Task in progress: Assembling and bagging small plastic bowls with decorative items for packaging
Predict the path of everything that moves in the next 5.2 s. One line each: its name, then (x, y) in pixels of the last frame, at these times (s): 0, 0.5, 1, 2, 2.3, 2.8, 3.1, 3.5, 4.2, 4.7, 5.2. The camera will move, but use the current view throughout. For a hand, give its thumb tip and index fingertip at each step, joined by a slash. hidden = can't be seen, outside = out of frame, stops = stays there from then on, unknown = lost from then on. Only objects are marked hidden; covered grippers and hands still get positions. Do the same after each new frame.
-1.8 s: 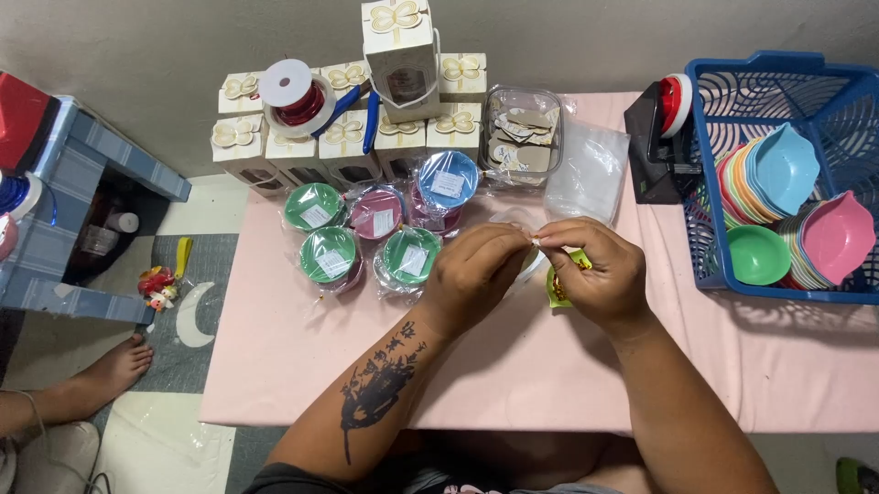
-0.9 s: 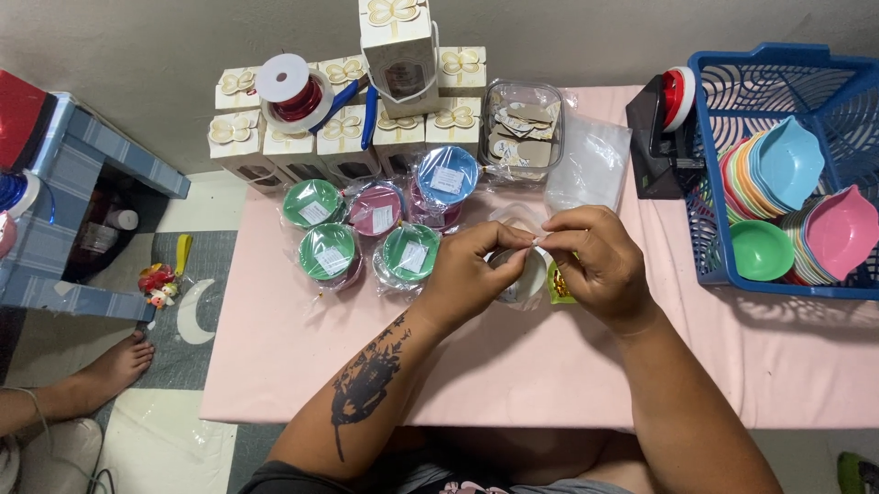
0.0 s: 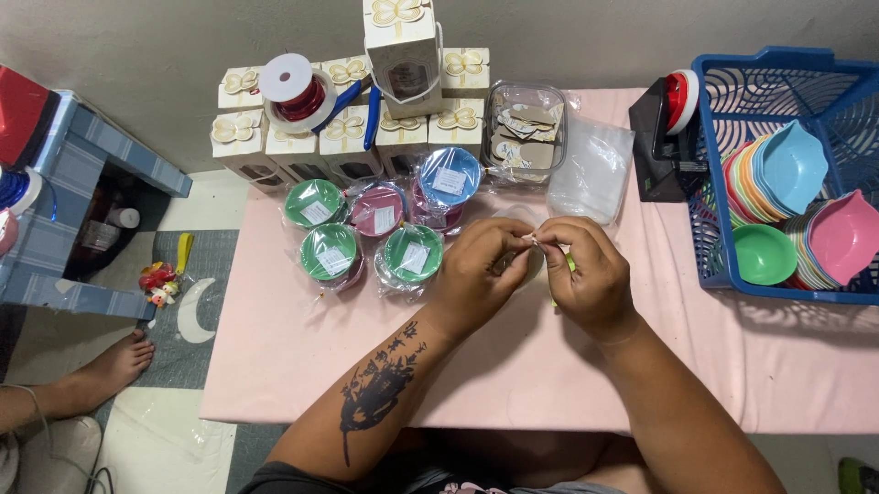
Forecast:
white bowl in clear bag: (529, 266) (526, 275) (527, 275) (524, 271) (526, 269) (526, 270) (523, 279) (520, 286) (524, 267) (524, 258) (521, 247)
left hand: (529, 246)/(525, 246) (530, 247)/(534, 216) (533, 246)/(541, 230) (526, 245)/(532, 236) (528, 243)/(534, 240) (524, 245)/(536, 243) (522, 249)/(530, 244) (523, 259)/(533, 249) (547, 279)/(541, 234) (538, 267)/(545, 224) (542, 262)/(539, 234)

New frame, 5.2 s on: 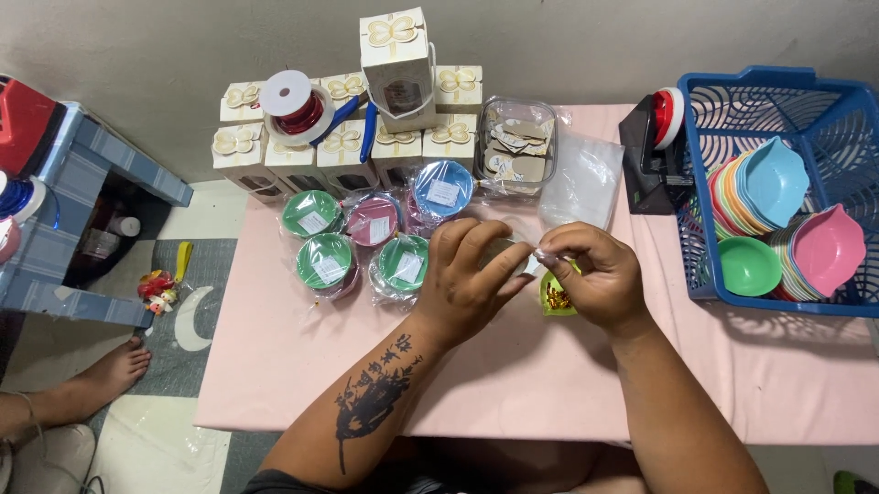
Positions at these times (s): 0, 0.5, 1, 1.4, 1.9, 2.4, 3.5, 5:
white bowl in clear bag: (511, 258) (525, 262) (487, 261) (367, 196) stops
clear plastic bag: (581, 180) (581, 180) (581, 180) (581, 180) (581, 180) (581, 180) (581, 181) (578, 202)
left hand: (531, 273)/(528, 245) (545, 286)/(539, 235) (502, 286)/(500, 237) (385, 224)/(376, 185) (496, 234)/(501, 214) (555, 263)/(558, 223) (551, 263)/(558, 229) (545, 264)/(553, 219)
right hand: (541, 256)/(547, 250) (568, 239)/(573, 237) (579, 258)/(568, 230) (561, 260)/(553, 222) (598, 229)/(579, 234) (576, 247)/(571, 214) (564, 230)/(565, 207) (570, 223)/(572, 222)

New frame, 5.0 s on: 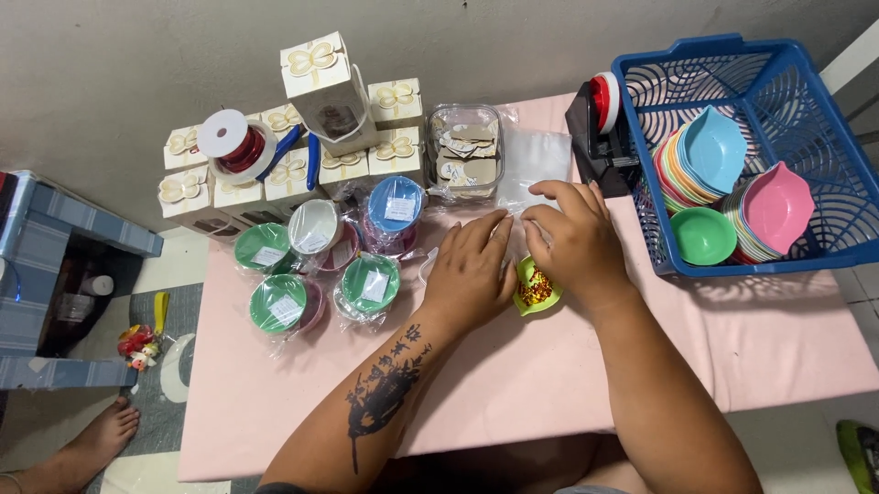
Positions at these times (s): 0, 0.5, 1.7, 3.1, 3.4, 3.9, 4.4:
clear plastic bag: (529, 199) (511, 235) (495, 237) (486, 234) (483, 236) (475, 236) (454, 259)
left hand: (508, 264)/(508, 220) (512, 254)/(506, 209) (457, 258)/(424, 220) (432, 253)/(431, 245) (430, 248)/(430, 241) (421, 245)/(425, 238) (413, 253)/(423, 247)
right hand: (527, 221)/(528, 219) (536, 217)/(530, 219) (539, 205)/(560, 185) (532, 212)/(552, 195) (526, 213)/(543, 207) (530, 218)/(529, 201) (522, 265)/(492, 251)

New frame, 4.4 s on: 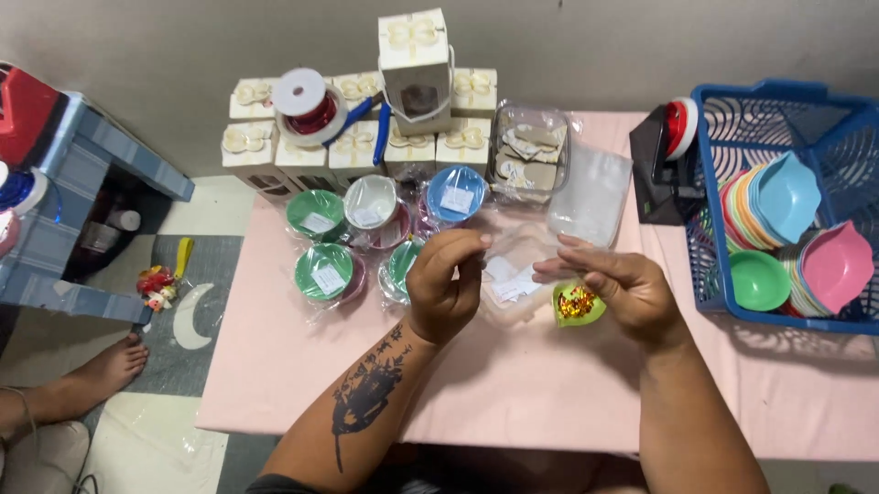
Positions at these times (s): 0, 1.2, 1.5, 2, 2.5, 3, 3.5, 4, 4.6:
green plastic bowl: (758, 280) (758, 280) (742, 273) (744, 268) (804, 246) (574, 283) (570, 267) (562, 272) (539, 262)
clear plastic bag: (515, 258) (495, 265) (503, 268) (507, 270) (511, 261) (497, 268) (495, 264) (502, 264) (514, 268)
left hand: (474, 245)/(488, 241) (503, 265)/(504, 227) (507, 269)/(511, 230) (510, 274)/(512, 231) (525, 280)/(505, 216) (521, 288)/(491, 208) (489, 258)/(493, 206) (529, 283)/(501, 208) (553, 315)/(520, 215)
right hand: (581, 276)/(551, 256) (791, 238)/(787, 236) (769, 262)/(786, 249) (780, 263)/(774, 266) (842, 262)/(854, 263) (592, 269)/(592, 266) (594, 250)/(598, 252) (579, 252)/(578, 248) (570, 250)/(571, 245)

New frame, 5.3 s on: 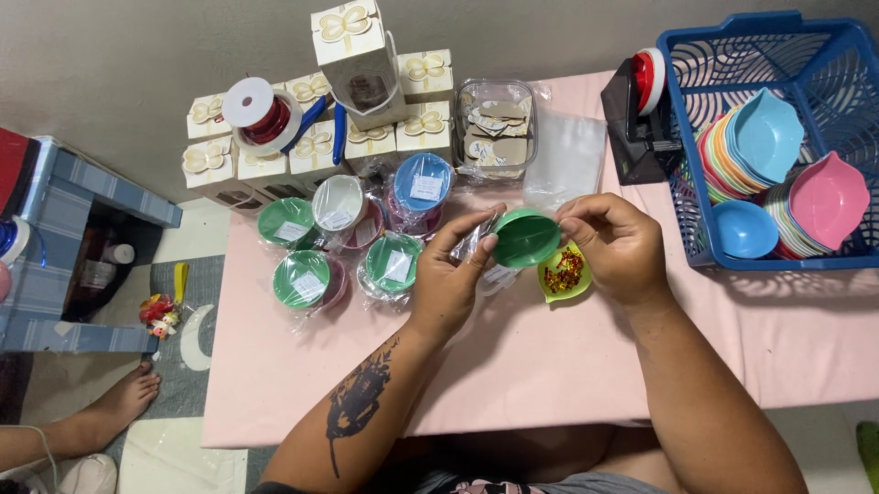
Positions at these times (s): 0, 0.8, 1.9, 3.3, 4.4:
green plastic bowl: (525, 239) (509, 254) (479, 239) (485, 241) (488, 243)
clear plastic bag: (492, 243) (521, 247) (502, 224) (508, 230) (504, 239)
small white paper label: hidden hidden hidden (559, 211) (524, 235)
left hand: (496, 238)/(492, 212) (501, 242)/(502, 212) (457, 230)/(462, 203) (454, 219)/(474, 200) (482, 232)/(489, 215)
right hand: (564, 220)/(565, 216) (549, 231)/(555, 228) (493, 286)/(505, 275) (579, 207)/(574, 201) (562, 248)/(537, 224)

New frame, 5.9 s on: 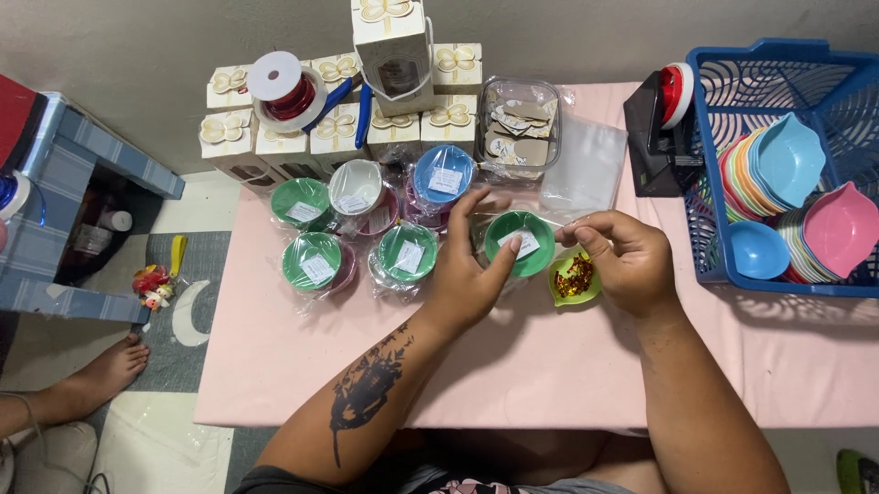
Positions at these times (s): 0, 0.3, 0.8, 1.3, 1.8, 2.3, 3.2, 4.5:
green plastic bowl: (519, 244) (517, 252) (522, 258) (514, 257) (522, 273) (518, 273) (502, 262) (512, 279)
clear plastic bag: (532, 240) (537, 243) (540, 248) (543, 253) (551, 260) (544, 260) (535, 251) (535, 263)
small white paper label: (522, 243) (517, 249) (522, 255) (518, 267) hidden hidden hidden hidden
left hand: (517, 242)/(490, 187) (550, 279)/(521, 203) (547, 282)/(532, 215) (540, 269)/(530, 216) (529, 265)/(546, 241) (549, 301)/(546, 248) (520, 266)/(517, 240) (519, 277)/(519, 261)
right hand: (577, 230)/(566, 233) (573, 231)/(561, 241) (565, 236)/(553, 236) (582, 255)/(572, 237) (554, 270)/(567, 261) (545, 256)/(562, 248) (580, 258)/(583, 228) (578, 276)/(565, 264)

